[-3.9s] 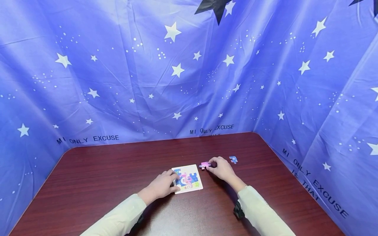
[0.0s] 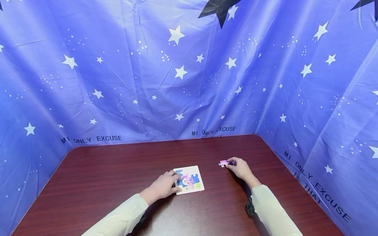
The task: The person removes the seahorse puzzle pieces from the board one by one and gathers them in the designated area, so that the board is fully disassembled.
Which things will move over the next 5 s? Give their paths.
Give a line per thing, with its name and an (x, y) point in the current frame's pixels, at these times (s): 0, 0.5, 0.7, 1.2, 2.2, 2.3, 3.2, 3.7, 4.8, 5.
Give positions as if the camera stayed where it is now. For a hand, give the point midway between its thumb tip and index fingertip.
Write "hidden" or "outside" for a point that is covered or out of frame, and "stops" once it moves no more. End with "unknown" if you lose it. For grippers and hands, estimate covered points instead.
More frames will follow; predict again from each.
right hand: (231, 165) (230, 165) (230, 165) (230, 165) (231, 165) (231, 164) (231, 164) (228, 163) (208, 167) (204, 169)

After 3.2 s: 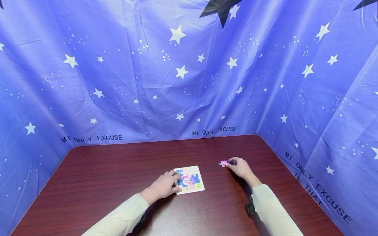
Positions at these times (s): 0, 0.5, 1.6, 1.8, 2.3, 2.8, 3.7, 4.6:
right hand: (231, 164) (228, 163) (209, 168) (205, 169) (198, 171) (190, 174) (185, 176) (185, 177)

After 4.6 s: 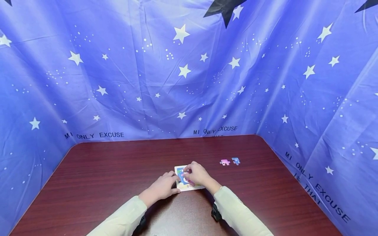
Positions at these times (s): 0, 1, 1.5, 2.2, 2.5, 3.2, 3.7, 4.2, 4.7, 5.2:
blue and green corner puzzle piece: (180, 171) (180, 171) (180, 171) (180, 170) (180, 170) (181, 169) (182, 169) (183, 168) (185, 167) (189, 167)
right hand: (186, 175) (186, 175) (186, 175) (186, 174) (186, 174) (187, 173) (188, 171) (190, 171) (191, 170) (194, 170)

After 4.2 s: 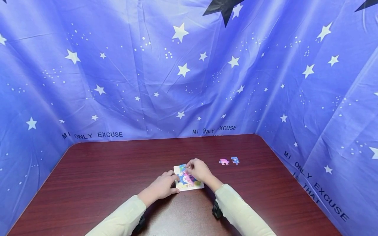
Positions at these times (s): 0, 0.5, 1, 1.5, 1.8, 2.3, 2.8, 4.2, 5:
blue and green corner puzzle piece: (182, 168) (185, 167) (188, 167) (191, 166) (193, 165) (194, 165) (195, 164) (200, 165) (205, 164)
right hand: (189, 170) (191, 170) (194, 169) (197, 168) (199, 168) (200, 167) (201, 167) (207, 167) (212, 166)

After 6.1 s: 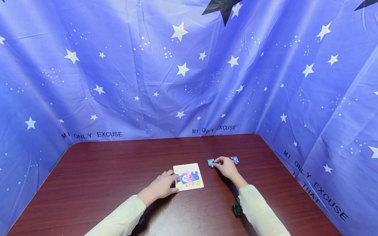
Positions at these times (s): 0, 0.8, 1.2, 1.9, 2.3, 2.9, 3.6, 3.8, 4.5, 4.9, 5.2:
right hand: (217, 165) (219, 165) (220, 165) (219, 164) (220, 165) (219, 165) (218, 165) (216, 165) (205, 172) (201, 174) (200, 175)

